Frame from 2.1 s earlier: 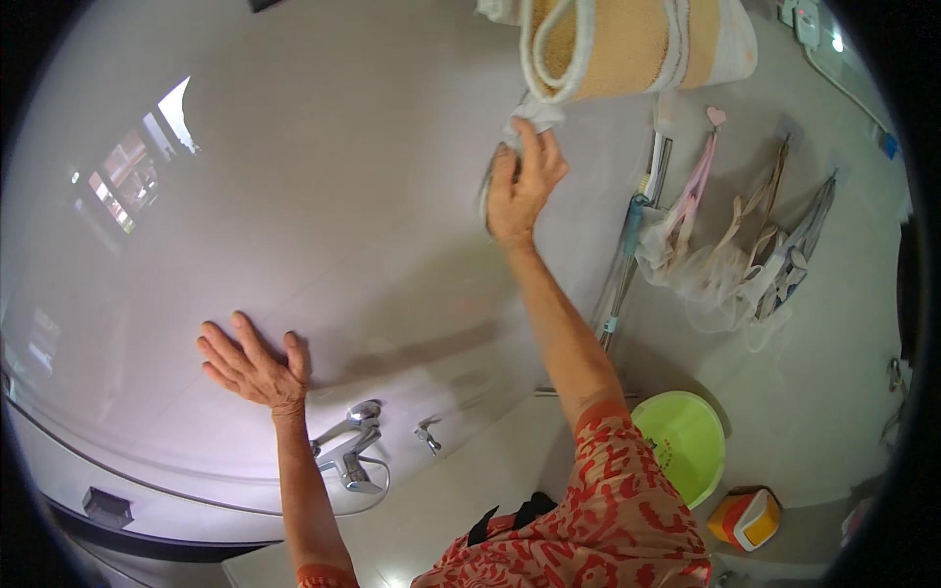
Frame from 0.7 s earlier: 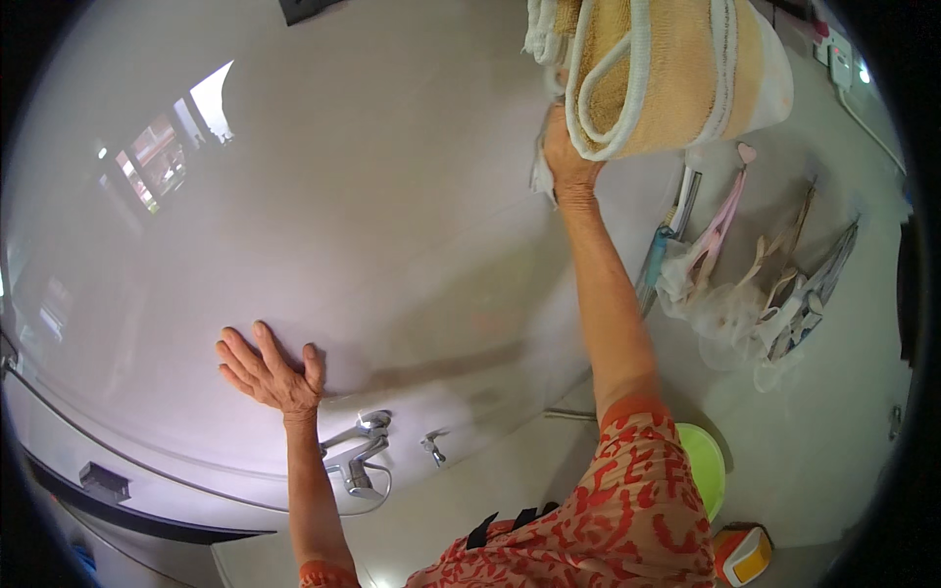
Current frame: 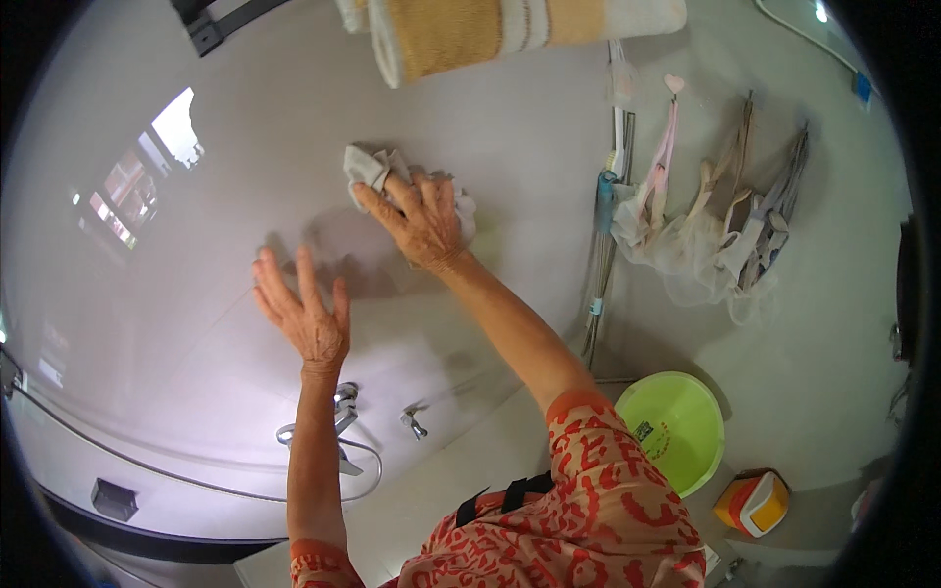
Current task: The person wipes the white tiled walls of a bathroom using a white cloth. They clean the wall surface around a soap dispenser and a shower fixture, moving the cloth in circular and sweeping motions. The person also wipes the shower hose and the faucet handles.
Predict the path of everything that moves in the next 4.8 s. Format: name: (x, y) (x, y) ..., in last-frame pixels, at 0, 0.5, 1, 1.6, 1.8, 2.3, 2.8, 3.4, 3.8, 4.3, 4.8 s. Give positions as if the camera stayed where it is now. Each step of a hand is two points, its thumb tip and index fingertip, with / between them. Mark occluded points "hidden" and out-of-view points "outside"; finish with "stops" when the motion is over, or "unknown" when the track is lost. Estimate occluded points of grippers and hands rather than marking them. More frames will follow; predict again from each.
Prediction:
white cloth: (391, 176) (453, 109) (560, 89) (443, 127) (503, 104) (530, 127) (408, 221) (510, 164) (367, 201) (331, 265) (461, 176)
left hand: (336, 279)/(299, 247) (395, 245)/(368, 205) unknown
right hand: (386, 211)/(359, 191) (457, 138)/(438, 117) (560, 93)/(569, 67) (444, 166)/(425, 142) (498, 137)/(492, 109) (520, 151)/(525, 119) (407, 253)/(390, 236) (502, 180)/(508, 149) (370, 238)/(354, 218) (338, 299)/(315, 285) (460, 209)/(450, 181)

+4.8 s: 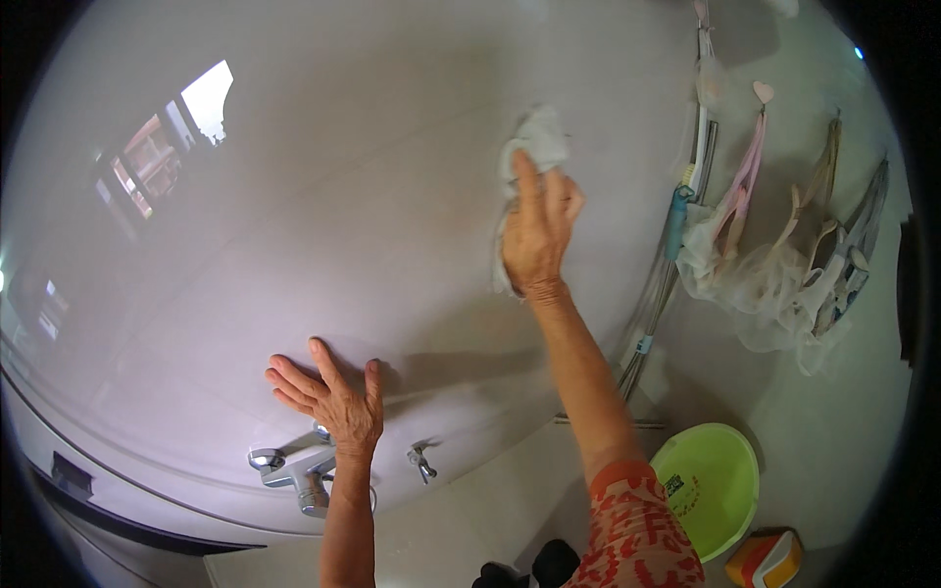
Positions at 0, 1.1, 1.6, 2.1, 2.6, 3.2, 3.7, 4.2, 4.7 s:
white cloth: (529, 154) (339, 190) (385, 325) (234, 371) (342, 346) (398, 391) (426, 360) (395, 362) (489, 336)
left hand: (372, 363)/(308, 342) (428, 472)/(399, 453) (346, 523)/(317, 521) (300, 459)/(262, 462) (302, 457)/(271, 465) (302, 450)/(267, 457) (300, 456)/(269, 468) stops
right hand: (522, 199)/(516, 156) (368, 231)/(325, 217) (369, 357)/(349, 361) (242, 415)/(221, 412) (371, 319)/(334, 325) (396, 426)/(381, 426) (439, 334)/(418, 329) (408, 365)/(383, 375) (493, 312)/(483, 304)

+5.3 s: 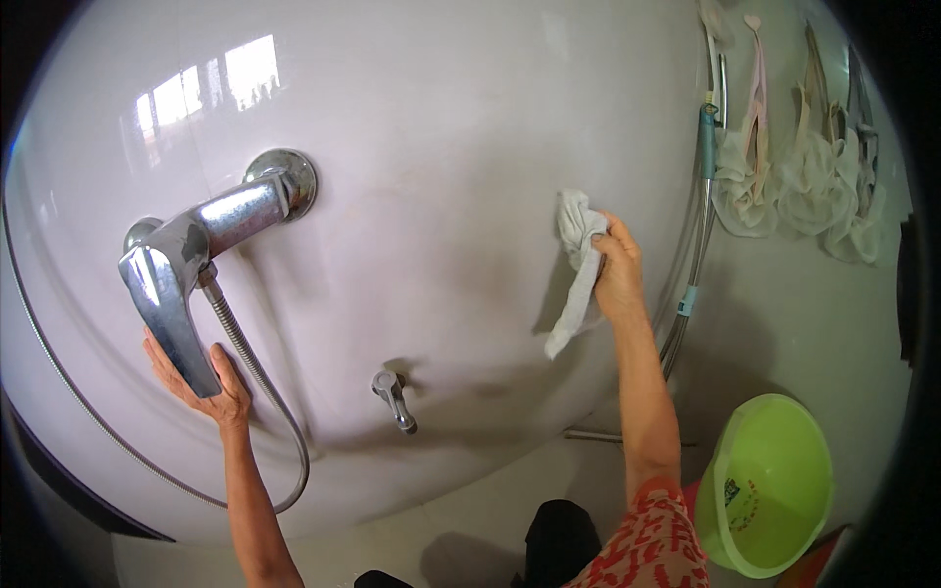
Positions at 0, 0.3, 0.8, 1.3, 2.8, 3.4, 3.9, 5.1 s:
white cloth: (578, 265) (547, 414) (547, 414) (481, 545) (516, 269) (476, 245) (542, 192) (524, 146)
right hand: (593, 234)/(585, 214) (580, 226)/(556, 234) (513, 422)/(515, 429) (491, 550)/(496, 534) (455, 299)/(509, 259) (412, 279)/(423, 264) (522, 211)/(531, 201) (512, 166)/(513, 145)

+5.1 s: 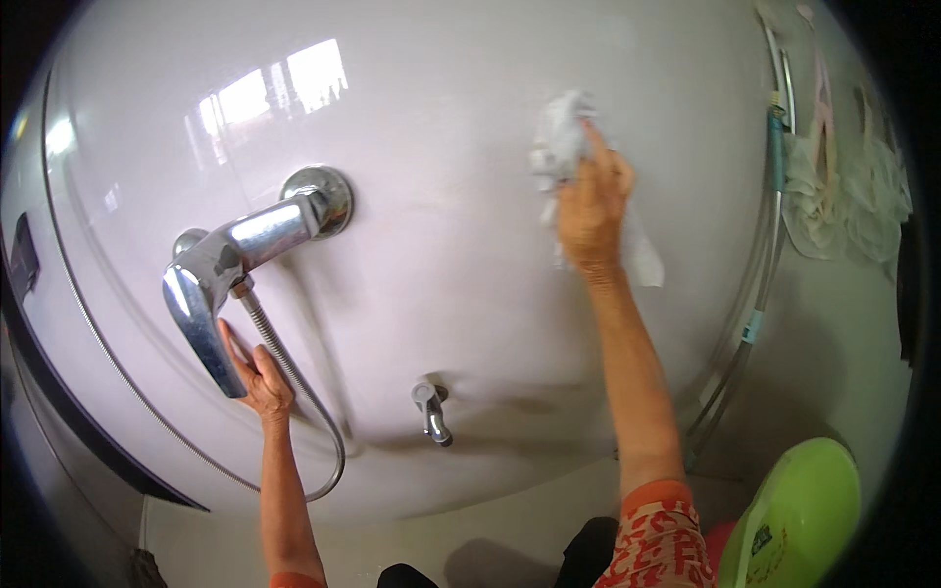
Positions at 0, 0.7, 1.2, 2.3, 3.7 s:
white cloth: (573, 159) (521, 186) (642, 140) (555, 247) (571, 140)
right hand: (567, 178)/(566, 157) (506, 208)/(501, 206) (629, 151)/(636, 136) (545, 269)/(547, 269) (561, 163)/(554, 137)

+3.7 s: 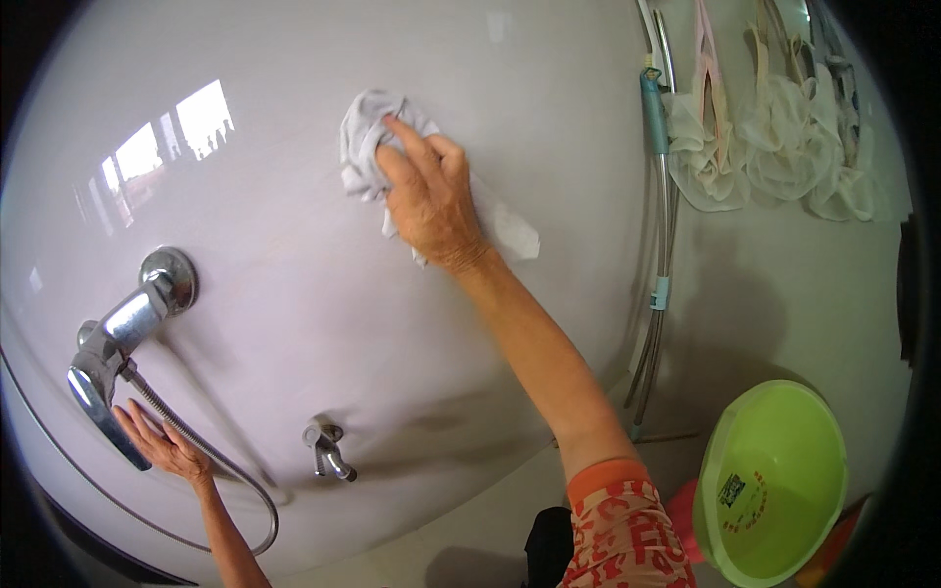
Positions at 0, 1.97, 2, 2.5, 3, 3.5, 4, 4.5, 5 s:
white cloth: (400, 154) (306, 335) (307, 343) (485, 239) (590, 276) (435, 320) (426, 299) (375, 327) (401, 419)
right hand: (397, 180)/(377, 157) (292, 375)/(268, 384) (292, 382)/(268, 391) (475, 256)/(506, 220) (592, 268)/(612, 263) (422, 340)/(444, 310) (428, 311)/(432, 285) (377, 351)/(361, 338) (409, 423)/(392, 429)

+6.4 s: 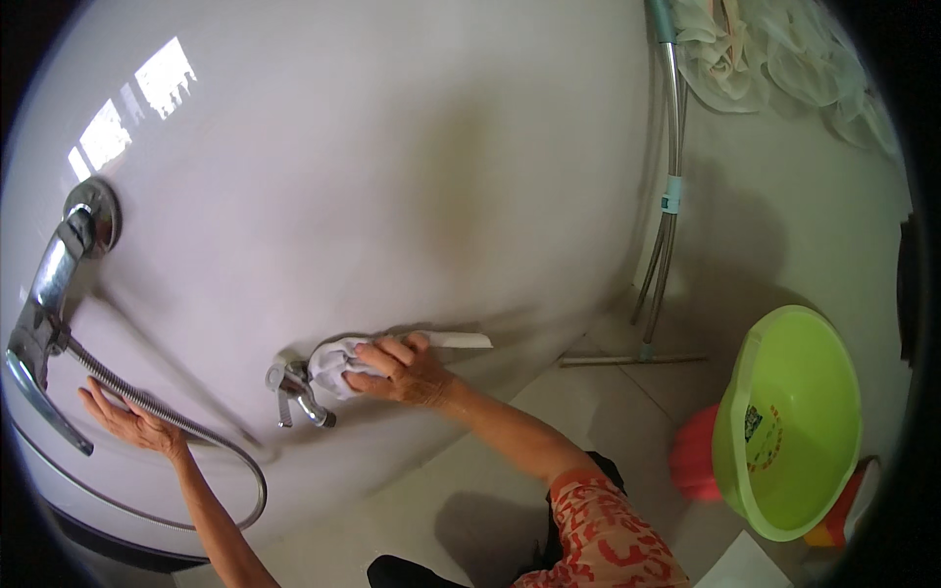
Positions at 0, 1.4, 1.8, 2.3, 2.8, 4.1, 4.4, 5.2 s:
white cloth: (360, 360) (432, 176) (207, 234) (184, 240) (274, 326) (444, 327) (348, 411) (171, 313)
metal shower hose: (179, 525) (179, 525) (179, 525) (179, 525) (179, 525) (179, 525) (179, 525) (244, 546)
left hand: (125, 394)/(90, 378) (125, 396)/(92, 384) (138, 384)/(104, 377) (140, 378)/(97, 383) (135, 378)/(98, 372) (132, 377)/(96, 369) (201, 438)/(152, 423) (270, 495)/(259, 497)
right hand: (364, 376)/(354, 378) (422, 212)/(432, 166) (223, 273)/(190, 264) (215, 259)/(174, 260) (296, 349)/(276, 365) (441, 346)/(434, 332) (366, 424)/(347, 417) (180, 342)/(158, 331)

